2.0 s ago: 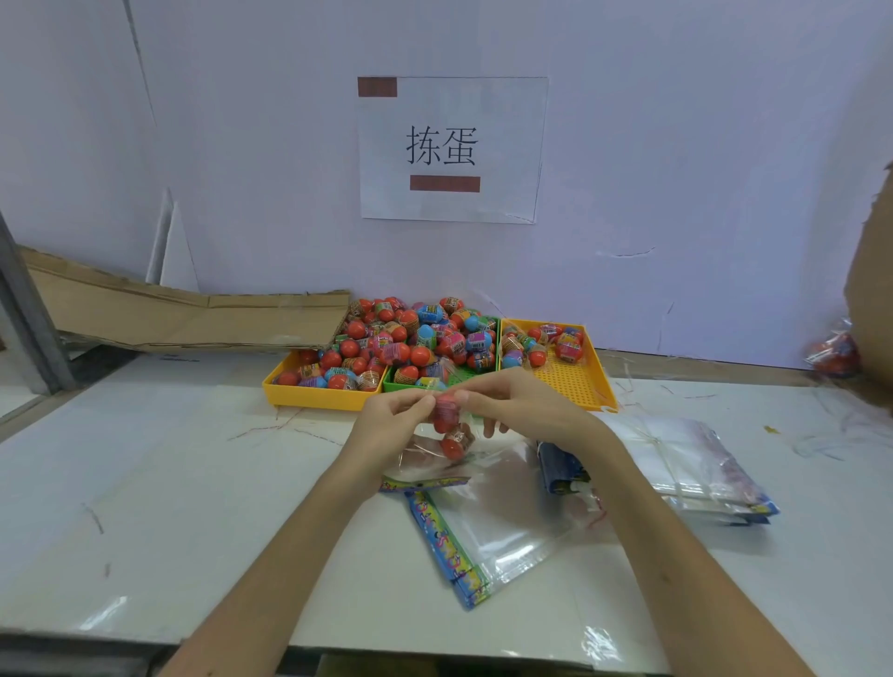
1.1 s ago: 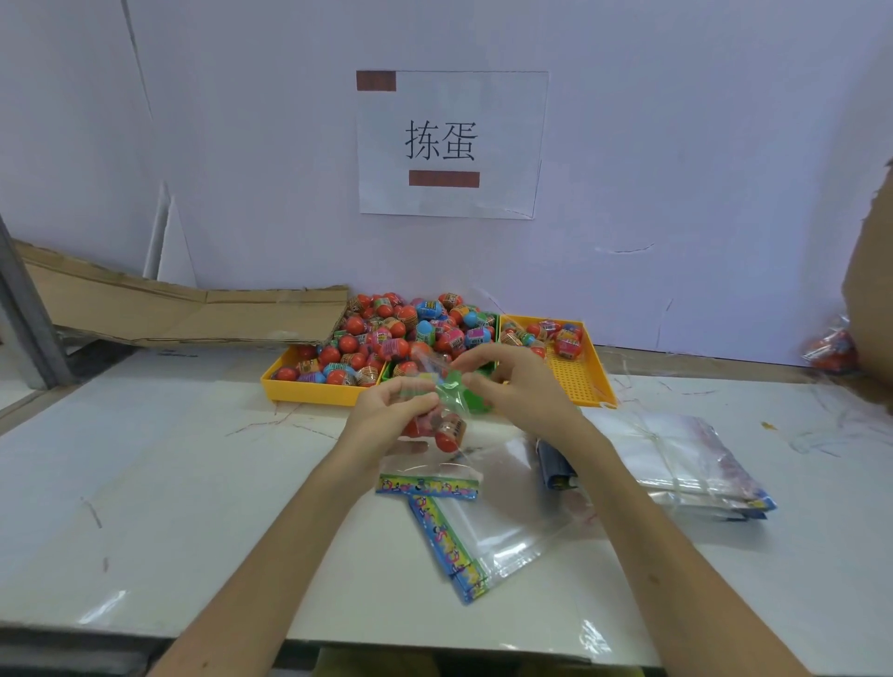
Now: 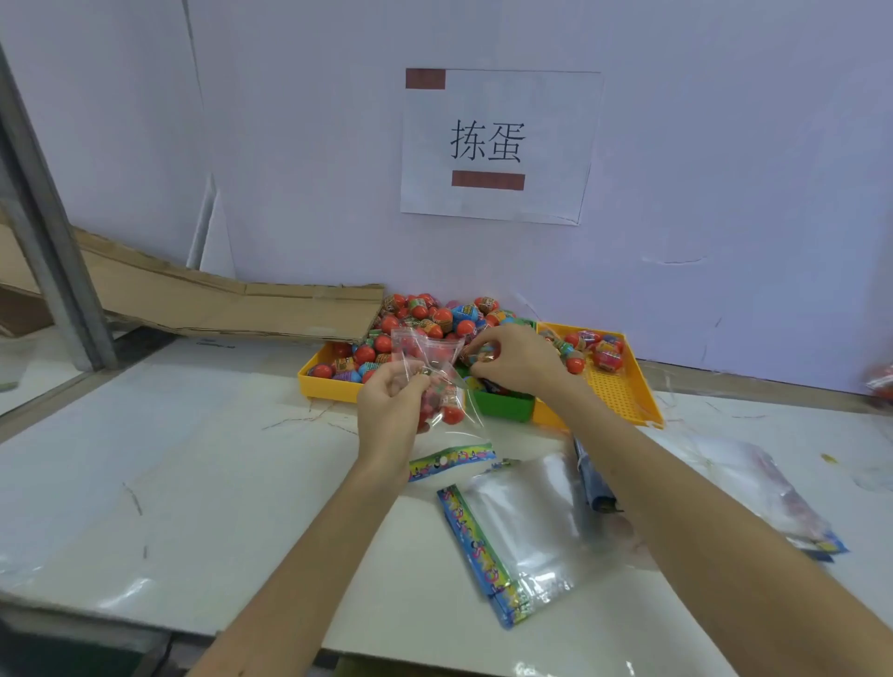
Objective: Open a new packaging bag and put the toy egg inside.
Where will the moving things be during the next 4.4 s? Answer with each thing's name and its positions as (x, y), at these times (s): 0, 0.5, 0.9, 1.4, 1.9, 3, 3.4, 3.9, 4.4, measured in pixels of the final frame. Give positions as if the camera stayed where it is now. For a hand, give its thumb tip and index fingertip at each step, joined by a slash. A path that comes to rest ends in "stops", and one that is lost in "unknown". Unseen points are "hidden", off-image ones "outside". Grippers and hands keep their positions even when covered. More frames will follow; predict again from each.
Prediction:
clear packaging bag with colorful header: (438, 399) (479, 428) (488, 442) (488, 452) (481, 437) (491, 437) (491, 438) (480, 436) (480, 433)
red toy egg with pink wrapper: (426, 409) (463, 433) (475, 442) (476, 455) (465, 442) (479, 446) (480, 445) (466, 442) (462, 444)
red toy egg with patterned wrapper: (452, 408) (497, 439) (505, 453) (508, 463) (495, 447) (511, 452) (512, 454) (494, 453) (495, 453)
blue toy egg: hidden (549, 370) (513, 381) (490, 402) (474, 391) (487, 389) (495, 396) (473, 393) (479, 405)
red toy egg with orange wrapper: hidden (579, 377) (558, 388) (531, 402) (556, 473) (544, 360) (521, 380) (512, 396) (510, 408)
left hand: (423, 372)/(423, 363) (486, 398)/(483, 385) (504, 408)/(503, 382) (513, 416)/(505, 398) (491, 397)/(475, 387) (501, 404)/(496, 392) (504, 407)/(503, 386) (496, 403)/(491, 385) (489, 387)/(493, 389)
right hand: (474, 362)/(468, 350) (552, 354)/(538, 341) (522, 369)/(509, 359) (521, 354)/(493, 371) (583, 363)/(576, 344) (557, 350)/(558, 344) (526, 375)/(518, 364) (504, 413)/(501, 378) (498, 417)/(510, 395)

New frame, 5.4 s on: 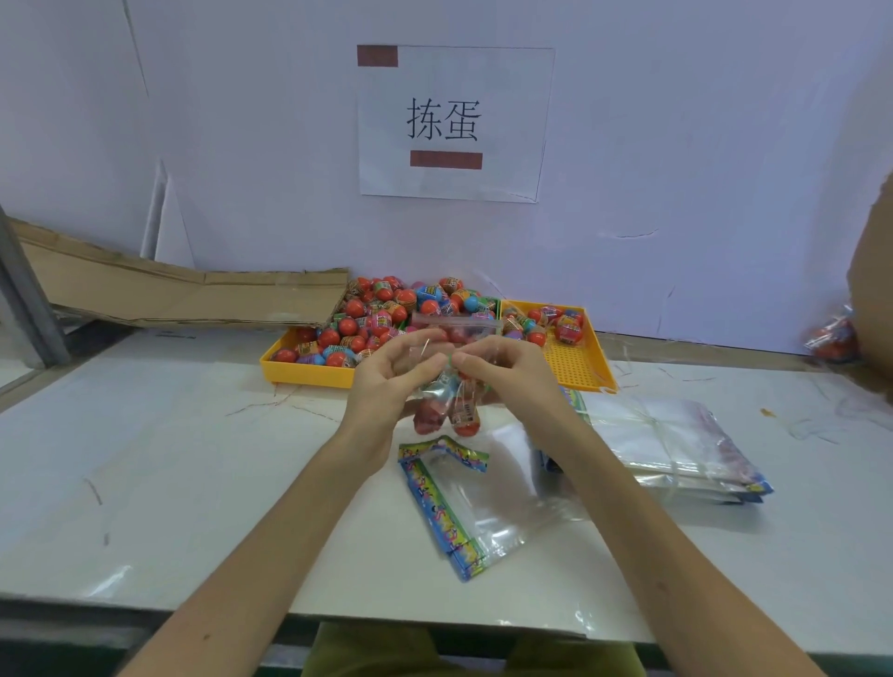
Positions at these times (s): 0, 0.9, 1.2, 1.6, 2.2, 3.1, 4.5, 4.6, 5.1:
clear packaging bag with colorful header: (448, 395) (442, 392) (452, 392) (444, 393) (458, 388) (458, 424) (467, 442) (467, 443) (473, 450)
red toy egg with pink wrapper: (430, 415) (425, 417) (439, 426) (427, 417) (442, 415) (444, 453) (459, 468) (461, 468) (466, 476)
red toy egg with patterned wrapper: (465, 416) (463, 411) (478, 413) (461, 413) (475, 412) (479, 449) (496, 464) (498, 465) (504, 473)
blue toy egg: (438, 384) (431, 388) (443, 389) (430, 383) (442, 387) (445, 412) (457, 428) (457, 429) (464, 435)
red toy egg with orange wrapper: (470, 384) (460, 376) (471, 378) (464, 383) (478, 381) (479, 414) (488, 432) (489, 432) (497, 437)
left hand: (443, 357)/(442, 334) (433, 364)/(441, 370) (447, 370)/(455, 372) (417, 349)/(439, 352) (422, 355)/(450, 360) (431, 360)/(440, 366) (449, 373)/(463, 385) (450, 375)/(463, 387) (455, 382)/(462, 397)
right hand: (453, 354)/(456, 365) (450, 352)/(449, 367) (466, 356)/(461, 372) (465, 361)/(452, 359) (490, 341)/(482, 344) (473, 351)/(471, 338) (459, 365)/(454, 368) (462, 363)/(456, 367) (493, 341)/(490, 346)

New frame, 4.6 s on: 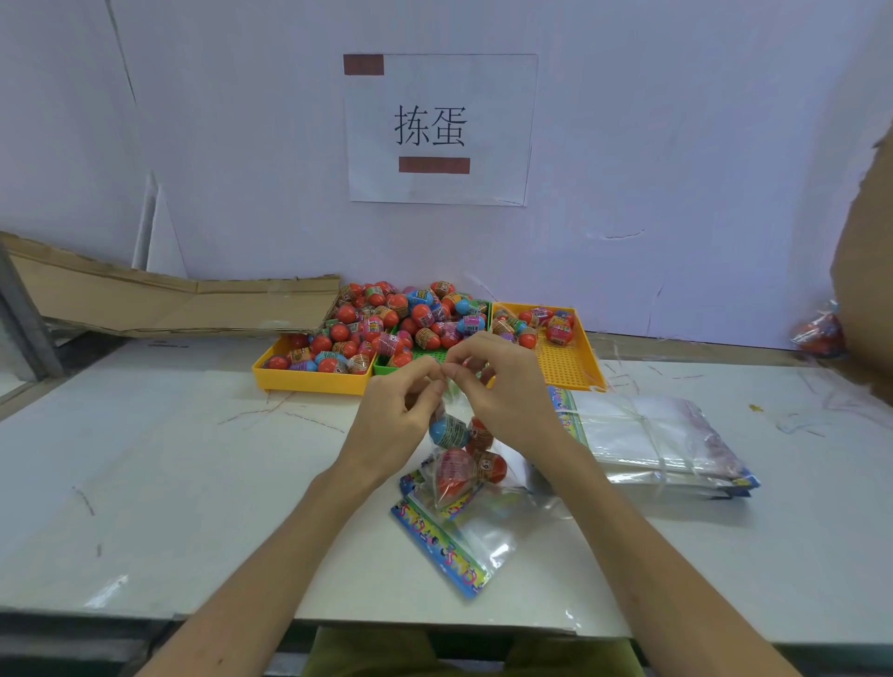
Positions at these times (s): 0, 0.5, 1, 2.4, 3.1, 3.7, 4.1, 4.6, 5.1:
clear packaging bag with colorful header: (458, 445) (464, 452) (459, 448) (456, 451) (456, 450) (432, 408) (428, 407) (433, 414) (422, 399)
red toy egg with pink wrapper: (452, 470) (457, 477) (449, 471) (446, 473) (448, 471) (412, 434) (409, 435) (412, 442) (401, 428)
red toy egg with patterned wrapper: (488, 466) (495, 474) (488, 470) (486, 471) (485, 469) (450, 428) (446, 430) (449, 440) (438, 428)
blue toy egg: (448, 431) (454, 437) (450, 431) (451, 431) (449, 431) (414, 394) (410, 396) (419, 403) (408, 387)
red toy egg with orange wrapper: (480, 434) (488, 438) (482, 438) (478, 442) (462, 416) (448, 393) (445, 395) (452, 405) (438, 392)
left hand: (440, 378)/(453, 390) (445, 385)/(452, 399) (439, 381)/(446, 390) (441, 381)/(448, 387) (437, 383)/(451, 381) (383, 346)/(398, 354) (380, 344)/(392, 352) (392, 348)/(407, 357) (382, 331)/(394, 336)
right hand: (451, 366)/(445, 370) (482, 343)/(479, 349) (446, 371)/(440, 369) (445, 370)/(439, 369) (448, 372)/(448, 379) (604, 311)/(594, 313) (607, 288)/(609, 292) (602, 243)/(573, 244) (451, 363)/(456, 375)

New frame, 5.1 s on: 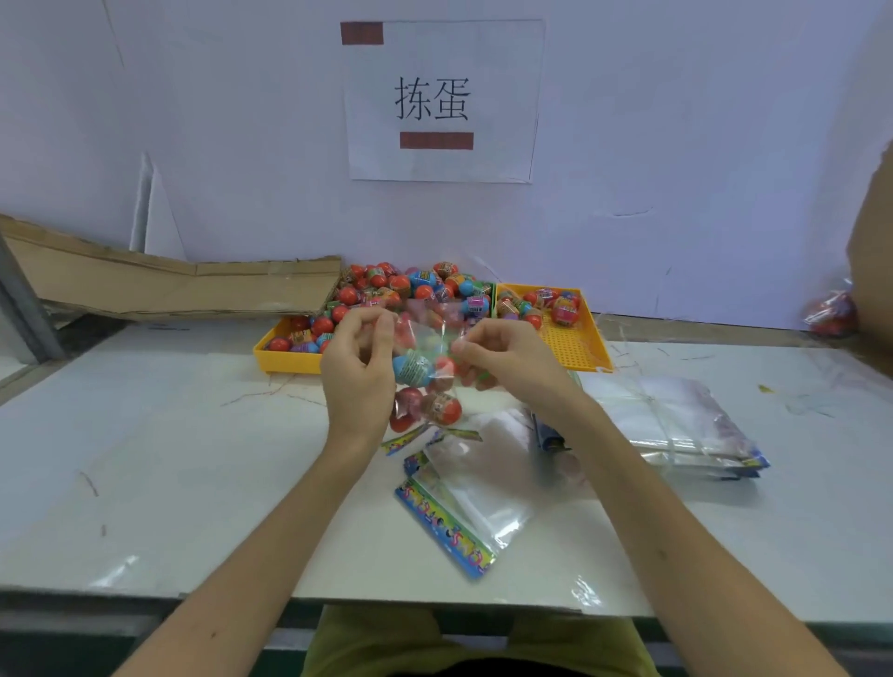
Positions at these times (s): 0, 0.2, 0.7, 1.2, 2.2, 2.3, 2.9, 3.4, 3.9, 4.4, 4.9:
clear packaging bag with colorful header: (426, 380) (440, 371) (444, 364) (462, 360) (454, 385) (453, 385) (457, 363) (459, 363) (458, 359) (460, 362) (465, 369)
red toy egg with pink wrapper: (405, 409) (423, 402) (420, 394) (448, 392) (433, 413) (430, 411) (435, 392) (442, 391) stops
red toy egg with patterned wrapper: (442, 409) (460, 397) (460, 394) (488, 384) (471, 411) (467, 409) (472, 388) (477, 386) (474, 384) (477, 382) (484, 380)
blue toy egg: (412, 368) (422, 363) (428, 358) (445, 352) (437, 378) (435, 376) (436, 356) (438, 355) (439, 350) stops
red toy egg with orange wrapper: (442, 373) (458, 364) (466, 358) (481, 347) (467, 384) (466, 382) (473, 355) (475, 353) (475, 352) (478, 349) (483, 347)
left hand: (385, 311)/(397, 316) (389, 310)/(404, 323) (418, 326)/(413, 337) (437, 339)/(439, 336) (445, 361)/(455, 355) (443, 358)/(451, 352) (428, 337)/(429, 337) (427, 344)/(430, 336) (426, 333)/(442, 325) (437, 343)/(451, 328) (440, 349)/(439, 347)
right hand: (455, 344)/(460, 356) (470, 334)/(467, 346) (471, 338)/(473, 342) (484, 324)/(483, 323) (453, 355)/(453, 359) (451, 348)/(449, 356) (473, 334)/(477, 343) (477, 327)/(469, 324) (480, 335)/(463, 327) (483, 332)/(464, 326) (483, 328)/(457, 334)

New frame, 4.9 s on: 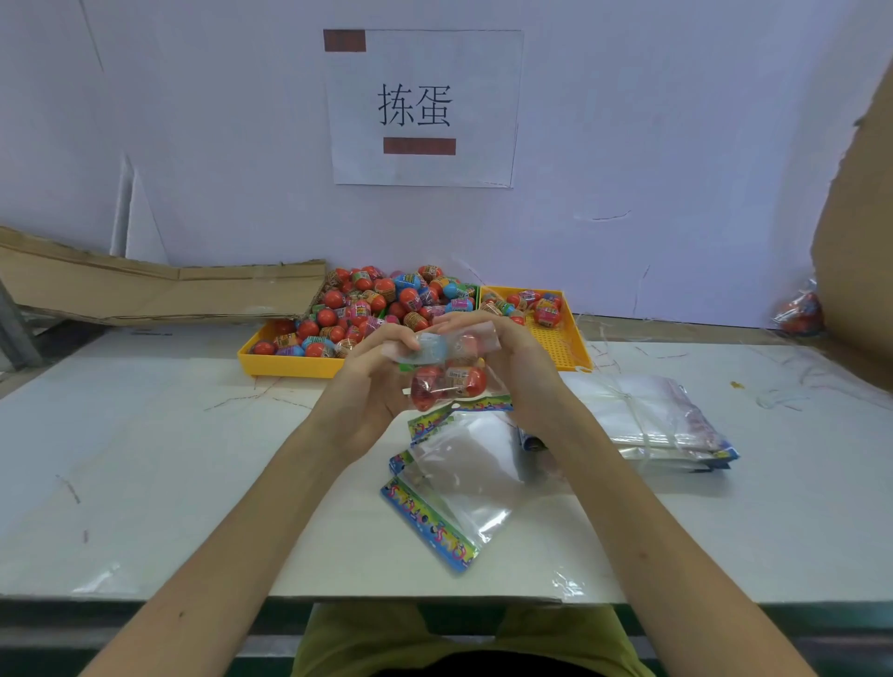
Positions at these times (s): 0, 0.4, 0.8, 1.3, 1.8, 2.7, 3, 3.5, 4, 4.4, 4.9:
clear packaging bag with colorful header: (448, 368) (458, 372) (447, 367) (450, 368) (452, 369) (456, 372) (455, 371) (448, 367) (437, 355) (428, 344) (417, 353)
red toy egg with pink wrapper: (426, 387) (441, 397) (430, 384) (438, 391) (439, 388) (440, 390) (436, 389) (432, 382) (417, 372) (424, 363) (427, 364)
red toy egg with patterned wrapper: (466, 380) (483, 383) (472, 373) (481, 378) (481, 376) (487, 381) (486, 379) (483, 373) (470, 358) (460, 344) hidden
blue toy egg: (428, 349) (437, 355) (429, 347) (434, 352) (435, 351) (434, 353) (431, 351) (428, 349) (412, 340) (404, 335) (403, 348)
red toy egg with orange wrapper: (465, 348) (476, 348) hidden hidden hidden hidden hidden hidden (464, 324) hidden hidden
left hand: (423, 349)/(421, 348) (423, 359)/(424, 359) (417, 353)/(415, 351) (417, 356)/(417, 357) (418, 358)/(420, 360) (419, 360)/(405, 373) (412, 357)/(400, 371) (409, 353)/(399, 371) (393, 348)/(383, 361) (391, 350)/(390, 354) (402, 357)/(417, 361)
right hand: (465, 329)/(439, 335) (478, 332)/(447, 345) (455, 339)/(434, 335) (459, 359)/(446, 340) (459, 352)/(458, 338) (469, 352)/(477, 344) (472, 360)/(477, 348) (463, 359)/(474, 349) (467, 335)/(446, 295) (492, 327)/(485, 302) (411, 367)/(435, 314)

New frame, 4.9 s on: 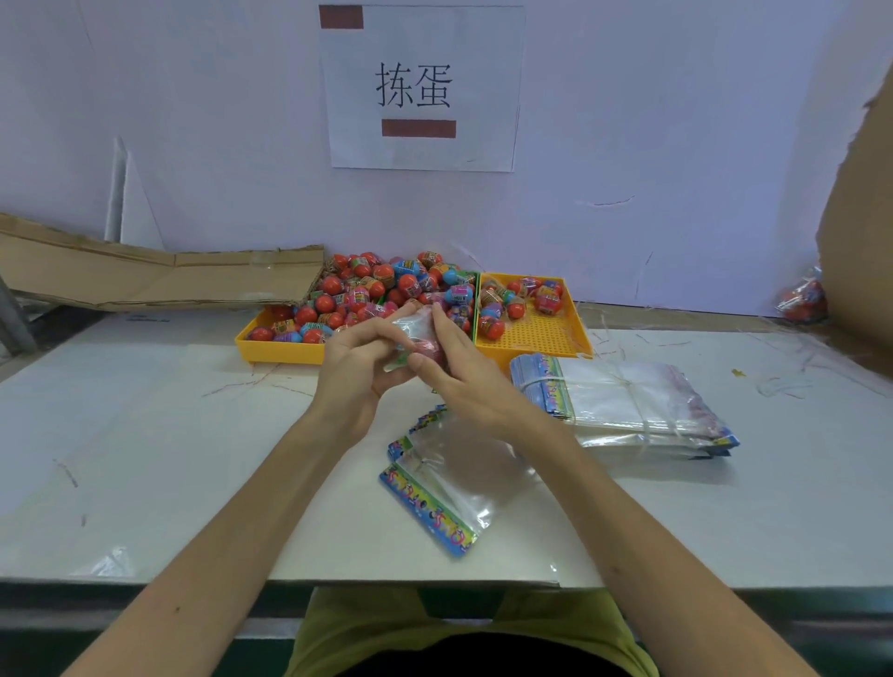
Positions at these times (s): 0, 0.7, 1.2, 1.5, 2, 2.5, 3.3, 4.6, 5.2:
clear packaging bag with colorful header: (416, 339) (420, 348) (427, 347) (429, 348) (427, 330) (428, 326) (429, 325) (424, 321) (426, 331)
red toy egg with pink wrapper: (426, 350) (440, 357) (447, 353) (448, 356) (430, 345) (418, 339) (417, 339) (406, 332) (404, 342)
blue toy egg: (402, 334) (412, 341) (422, 338) (424, 341) (407, 318) (407, 309) (410, 305) (401, 298) (404, 315)
left hand: (401, 343)/(416, 346) (424, 362)/(435, 325) (432, 352)/(428, 321) (435, 359)/(431, 325) (409, 336)/(403, 317) (406, 326)/(415, 314) (410, 328)/(420, 317) (389, 314)/(414, 300) (395, 326)/(422, 309)
right hand: (410, 352)/(434, 299) (419, 357)/(442, 300) (424, 353)/(427, 324) (420, 358)/(429, 323) (411, 357)/(444, 290) (454, 317)/(446, 317) (458, 323)/(464, 310) (454, 318)/(435, 311) (449, 336)/(431, 311)

